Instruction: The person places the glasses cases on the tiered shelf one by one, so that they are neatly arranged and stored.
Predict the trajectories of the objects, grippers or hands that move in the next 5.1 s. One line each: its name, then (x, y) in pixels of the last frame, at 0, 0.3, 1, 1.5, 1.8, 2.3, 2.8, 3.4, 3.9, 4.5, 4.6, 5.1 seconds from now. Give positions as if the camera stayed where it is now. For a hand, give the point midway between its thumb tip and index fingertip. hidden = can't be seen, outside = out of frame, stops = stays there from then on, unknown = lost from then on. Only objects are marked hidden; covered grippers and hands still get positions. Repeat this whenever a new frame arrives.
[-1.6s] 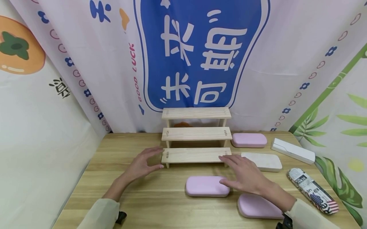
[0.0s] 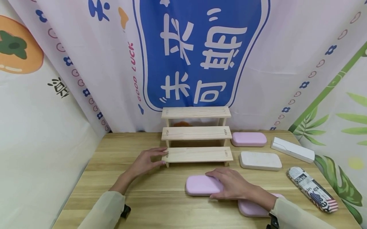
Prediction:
pink glasses case: (208, 185) (207, 185) (208, 185) (206, 183) (204, 178) (200, 171) (196, 163) (191, 148) (188, 134) (182, 125) (181, 123) (179, 117)
right hand: (202, 184) (203, 184) (203, 183) (202, 181) (201, 177) (198, 170) (196, 162) (191, 148) (188, 136) (182, 126) (181, 125) (178, 118)

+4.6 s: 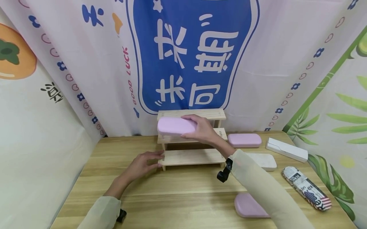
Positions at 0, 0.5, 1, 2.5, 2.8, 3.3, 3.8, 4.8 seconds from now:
pink glasses case: (177, 126) (175, 119) (174, 115) (170, 112) stops
right hand: (176, 127) (173, 120) (172, 115) (168, 111) (168, 111) (170, 111) (174, 114) (192, 128)

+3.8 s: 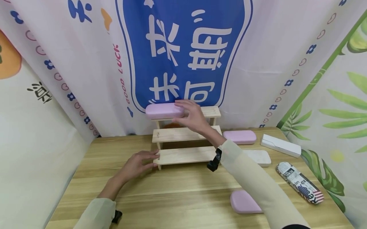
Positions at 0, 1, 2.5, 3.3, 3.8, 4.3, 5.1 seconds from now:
right hand: (169, 112) (187, 127) (218, 161) (233, 176) (240, 186) (245, 194) (248, 198)

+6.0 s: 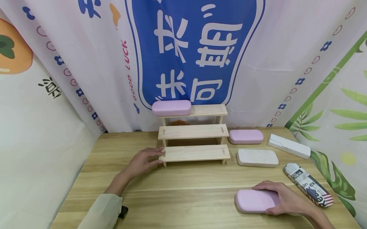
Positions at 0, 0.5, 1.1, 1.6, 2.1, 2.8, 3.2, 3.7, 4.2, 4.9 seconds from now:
pink glasses case: (261, 201) (258, 195) (255, 184) (250, 174) (246, 165) (238, 151) (234, 143) (231, 133) (227, 125) (222, 114)
right hand: (252, 199) (250, 193) (248, 182) (244, 173) (240, 164) (233, 150) (230, 143) (226, 133) (224, 124) (217, 114)

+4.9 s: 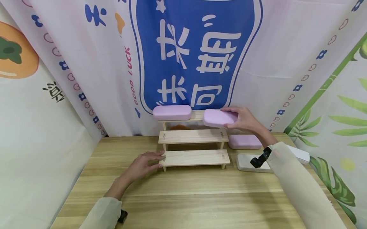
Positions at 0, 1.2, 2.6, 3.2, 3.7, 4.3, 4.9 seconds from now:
pink glasses case: (222, 118) (217, 113) (213, 111) stops
right hand: (217, 118) (212, 113) (208, 110) (217, 111) (226, 122) (242, 138) (258, 151)

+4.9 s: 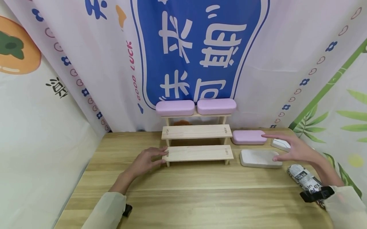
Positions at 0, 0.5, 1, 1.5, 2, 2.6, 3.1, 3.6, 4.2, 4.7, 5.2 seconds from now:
newspaper-print glasses case: (313, 186) (313, 186) (313, 186) (313, 186) (312, 186) (313, 186) (313, 187) (313, 185) (311, 182) (307, 175) (295, 166)
right hand: (262, 148) (276, 157) (287, 167) (294, 175) (299, 180) (300, 181) (303, 182) (305, 183) (304, 181) (300, 175) (289, 167)

